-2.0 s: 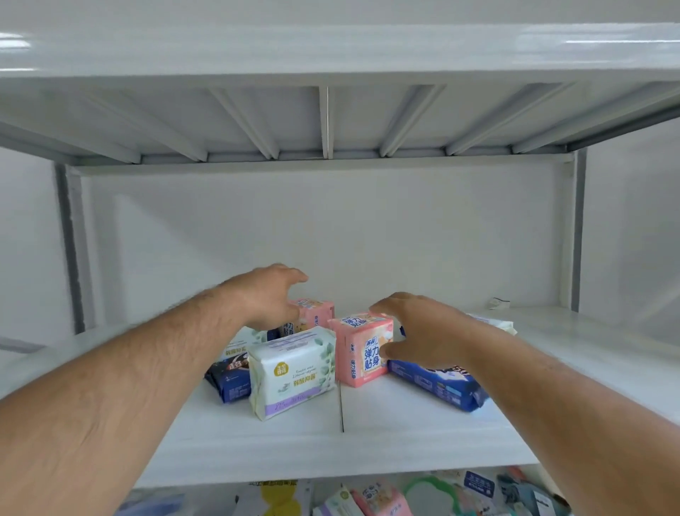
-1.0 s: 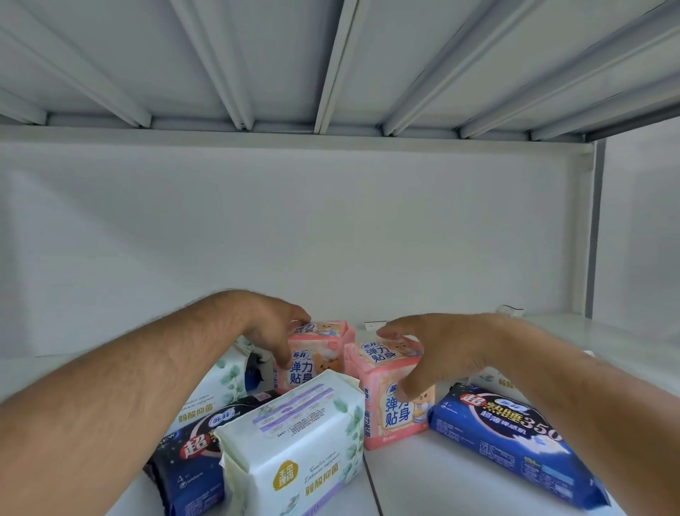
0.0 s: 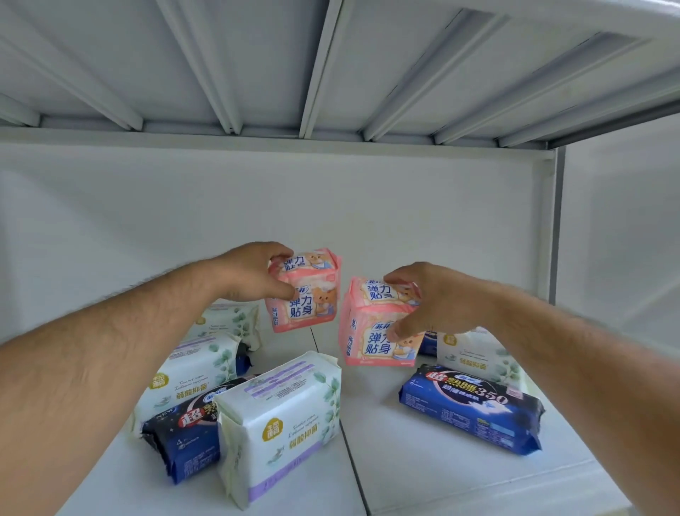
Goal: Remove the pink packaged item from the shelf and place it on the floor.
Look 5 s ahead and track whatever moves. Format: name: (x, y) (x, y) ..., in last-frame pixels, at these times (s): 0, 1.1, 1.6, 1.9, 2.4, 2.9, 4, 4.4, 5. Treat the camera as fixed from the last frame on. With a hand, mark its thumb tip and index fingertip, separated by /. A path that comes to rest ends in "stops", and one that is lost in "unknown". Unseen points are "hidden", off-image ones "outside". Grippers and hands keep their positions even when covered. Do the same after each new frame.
pink sanitary pad pack: (305, 289) outside hidden hidden hidden hidden outside outside outside
pink sanitary pad pack: (380, 322) hidden hidden hidden hidden hidden outside outside outside

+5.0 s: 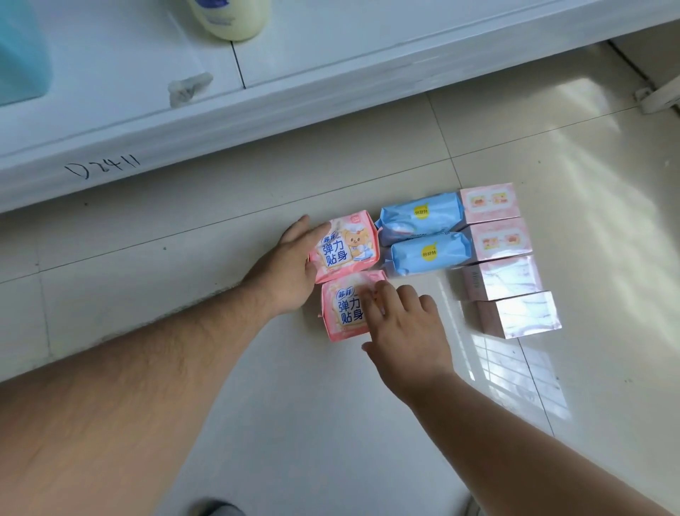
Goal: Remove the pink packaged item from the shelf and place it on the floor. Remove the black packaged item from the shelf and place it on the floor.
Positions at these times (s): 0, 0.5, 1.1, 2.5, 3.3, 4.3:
left hand: (311, 260)/(324, 219) (302, 354)/(279, 153) unknown
right hand: (379, 360)/(379, 301) (555, 432)/(557, 247) unknown

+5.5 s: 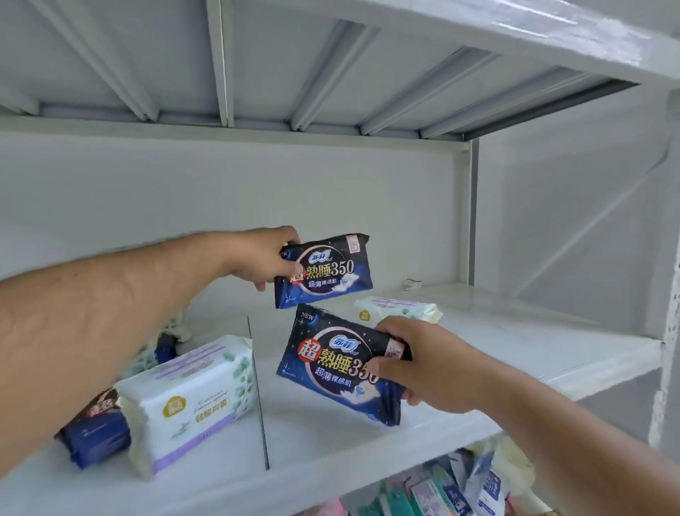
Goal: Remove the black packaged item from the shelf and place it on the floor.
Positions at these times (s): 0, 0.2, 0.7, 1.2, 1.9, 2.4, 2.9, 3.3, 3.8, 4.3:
black and blue night pad pack: (324, 270) (344, 287) outside hidden hidden hidden hidden outside outside outside
black and blue night pad pack: (342, 363) (381, 399) outside hidden hidden hidden hidden outside outside outside
left hand: (303, 268)/(298, 253) (309, 276)/(306, 259) outside/(321, 512) unknown
right hand: (368, 362)/(377, 355) (422, 406)/(438, 392) outside unknown

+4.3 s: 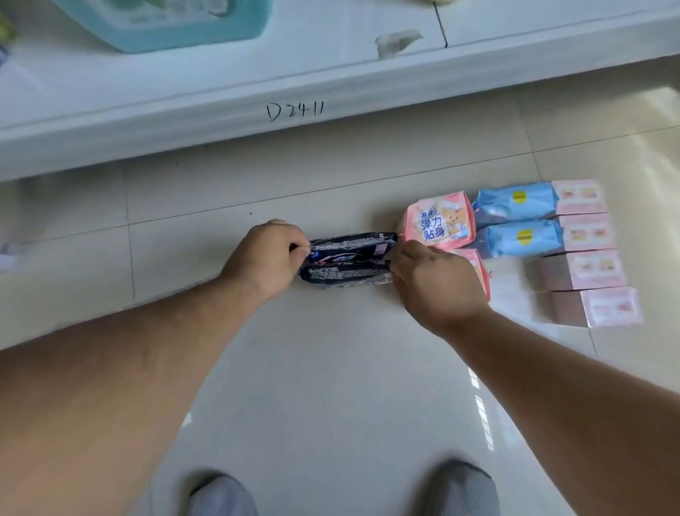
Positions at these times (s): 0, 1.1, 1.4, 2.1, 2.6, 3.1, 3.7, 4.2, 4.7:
black and blue night pad pack: (345, 273) (355, 273) stops
left hand: (299, 247)/(306, 251) (304, 248)/(301, 224) (305, 287)/(295, 216) unknown
right hand: (408, 281)/(404, 272) (417, 281)/(419, 265) (437, 310)/(455, 255) unknown

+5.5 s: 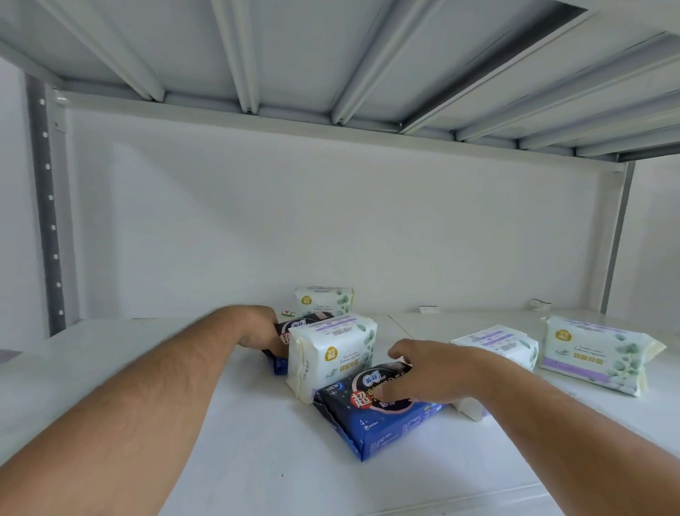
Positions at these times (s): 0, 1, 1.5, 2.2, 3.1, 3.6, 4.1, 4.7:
black and blue night pad pack: (291, 336) (275, 339) (263, 305) outside hidden hidden hidden outside
black and blue night pad pack: (377, 407) (386, 421) (407, 408) outside hidden hidden hidden outside
left hand: (290, 357)/(273, 352) (266, 329)/(255, 327) (236, 305)/(222, 293) outside unknown
right hand: (378, 394)/(388, 356) (410, 424)/(416, 386) (464, 404)/(469, 397) unknown

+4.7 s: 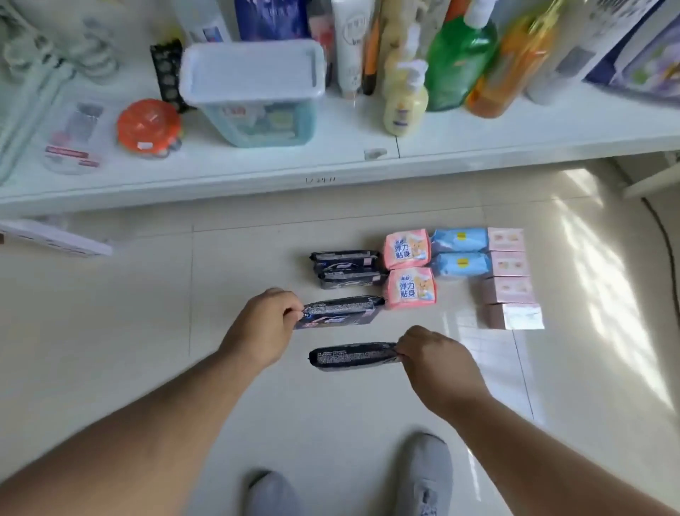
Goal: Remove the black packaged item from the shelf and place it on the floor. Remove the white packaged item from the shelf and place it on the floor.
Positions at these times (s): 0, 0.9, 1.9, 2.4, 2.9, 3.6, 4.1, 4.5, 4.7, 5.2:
black and blue night pad pack: (339, 313) (354, 294) (350, 295) (349, 297) (350, 295) (350, 295) (350, 295) hidden hidden hidden
black and blue night pad pack: (355, 356) (351, 307) (349, 309) (351, 312) (350, 313) (353, 315) (353, 315) hidden hidden hidden
left hand: (291, 314)/(298, 320) (315, 299)/(321, 295) (311, 310)/(314, 298) (315, 315)/(317, 302) (313, 320)/(316, 305) (309, 318)/(304, 283) unknown
right hand: (413, 365)/(408, 368) (392, 323)/(387, 316) (395, 312)/(387, 305) (390, 315)/(385, 303) (393, 315)/(384, 301) (384, 324)/(391, 292) unknown

